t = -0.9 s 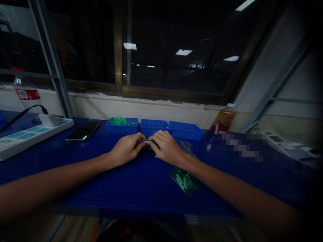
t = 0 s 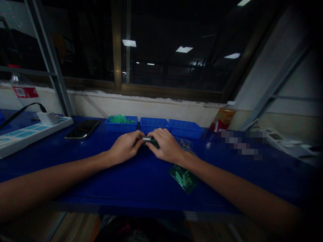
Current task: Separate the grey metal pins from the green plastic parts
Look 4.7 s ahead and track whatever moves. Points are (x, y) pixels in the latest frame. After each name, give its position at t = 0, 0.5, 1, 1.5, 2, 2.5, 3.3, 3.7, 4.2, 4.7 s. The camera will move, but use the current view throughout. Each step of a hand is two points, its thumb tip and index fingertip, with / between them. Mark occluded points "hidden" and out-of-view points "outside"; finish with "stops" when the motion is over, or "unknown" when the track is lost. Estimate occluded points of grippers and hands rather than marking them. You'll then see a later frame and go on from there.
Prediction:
right hand: (147, 143)/(148, 139) (148, 141)/(149, 139) (148, 143)/(149, 140) (149, 141)/(151, 144) (147, 145)/(151, 145) (147, 144)/(151, 145) (149, 142)/(150, 141) stops

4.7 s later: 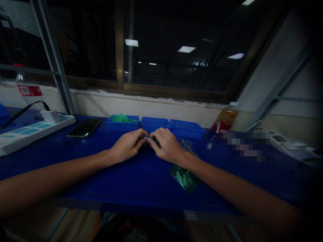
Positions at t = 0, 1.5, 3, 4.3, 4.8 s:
left hand: (144, 140)/(147, 137) (145, 139)/(146, 139) (146, 137)/(145, 140) (144, 147)/(145, 142) (143, 141)/(143, 143)
right hand: (150, 141)/(151, 140) (150, 142)/(150, 141) (149, 142)/(149, 138) (171, 125)/(169, 122) (150, 144)/(149, 138)

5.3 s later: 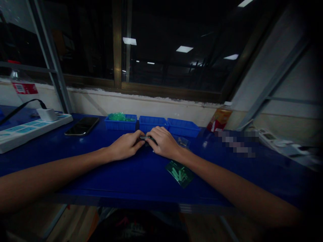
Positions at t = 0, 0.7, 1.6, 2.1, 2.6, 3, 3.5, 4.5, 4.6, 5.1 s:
left hand: (143, 141)/(144, 139) (143, 139)/(140, 143) (144, 139)/(142, 143) (144, 141)/(142, 145) (144, 139)/(146, 138) (143, 137)/(142, 141) (143, 135)/(144, 135) (142, 136)/(149, 130) (142, 136)/(149, 130) (143, 138)/(147, 135)
right hand: (147, 140)/(147, 138) (148, 140)/(147, 137) (147, 141)/(148, 140) (150, 142)/(150, 143) (147, 139)/(149, 140) (146, 142)/(147, 138) (147, 139)/(147, 136) (160, 127)/(159, 126) (153, 134)/(152, 130) (148, 137)/(150, 137)

